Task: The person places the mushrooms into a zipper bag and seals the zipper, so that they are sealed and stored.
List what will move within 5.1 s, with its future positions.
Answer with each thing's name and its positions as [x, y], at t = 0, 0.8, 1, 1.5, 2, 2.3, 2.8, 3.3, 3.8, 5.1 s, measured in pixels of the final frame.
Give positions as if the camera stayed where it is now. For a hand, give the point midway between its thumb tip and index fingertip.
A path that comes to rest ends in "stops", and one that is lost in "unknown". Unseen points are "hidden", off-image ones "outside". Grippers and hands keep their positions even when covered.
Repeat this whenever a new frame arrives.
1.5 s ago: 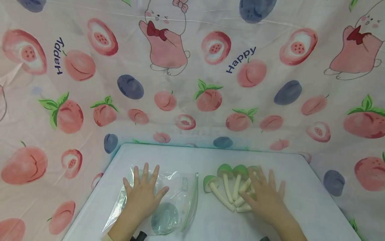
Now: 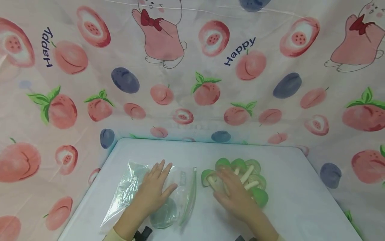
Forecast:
left hand: [175, 174] [183, 180] [185, 182] [190, 186] [195, 191] [196, 192] [195, 194] [189, 193] [186, 194] [182, 191]
right hand: [215, 181] [203, 192] [201, 193] [196, 195] [195, 196] [195, 196] [193, 195] stops

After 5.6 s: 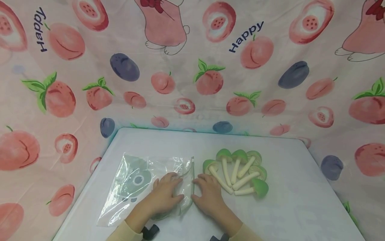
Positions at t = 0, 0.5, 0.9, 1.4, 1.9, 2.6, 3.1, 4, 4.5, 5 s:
left hand: [184, 186] [184, 184] [182, 183] [181, 184] [181, 182] [180, 181] [180, 181] [179, 178] stops

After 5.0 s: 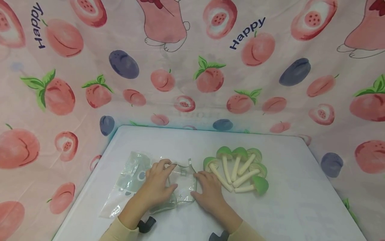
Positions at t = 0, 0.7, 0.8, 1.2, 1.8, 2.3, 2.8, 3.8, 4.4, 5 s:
right hand: [194, 182] [193, 182] [193, 182] [193, 182] [200, 178] [210, 172] [215, 168] [215, 159] [212, 158] [210, 159]

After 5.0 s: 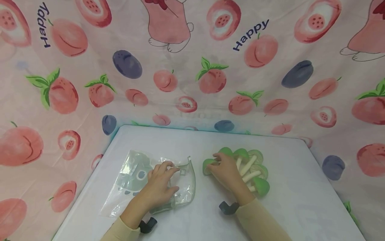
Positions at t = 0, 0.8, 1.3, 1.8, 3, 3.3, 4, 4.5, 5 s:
green-capped mushroom with white stem: [214, 173] [214, 174] [213, 177] [206, 180] [194, 177] [192, 177] [190, 179] [188, 180] [187, 180]
right hand: [211, 160] [213, 160] [213, 161] [208, 164] [203, 165] [202, 166] [200, 168] stops

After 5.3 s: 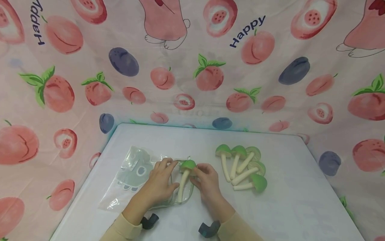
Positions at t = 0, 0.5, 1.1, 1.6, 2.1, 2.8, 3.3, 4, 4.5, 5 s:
green-capped mushroom with white stem: [184, 178] [181, 177] [181, 177] [181, 177] [179, 177] [176, 177] stops

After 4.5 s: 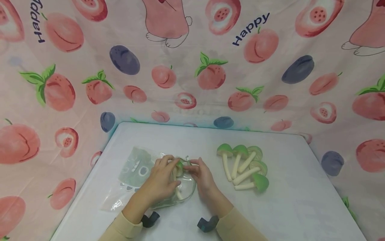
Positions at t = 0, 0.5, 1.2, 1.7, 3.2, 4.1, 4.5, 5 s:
right hand: [196, 159] [194, 159] [196, 157] [195, 157] [205, 158] [225, 153] [229, 150] [231, 148]

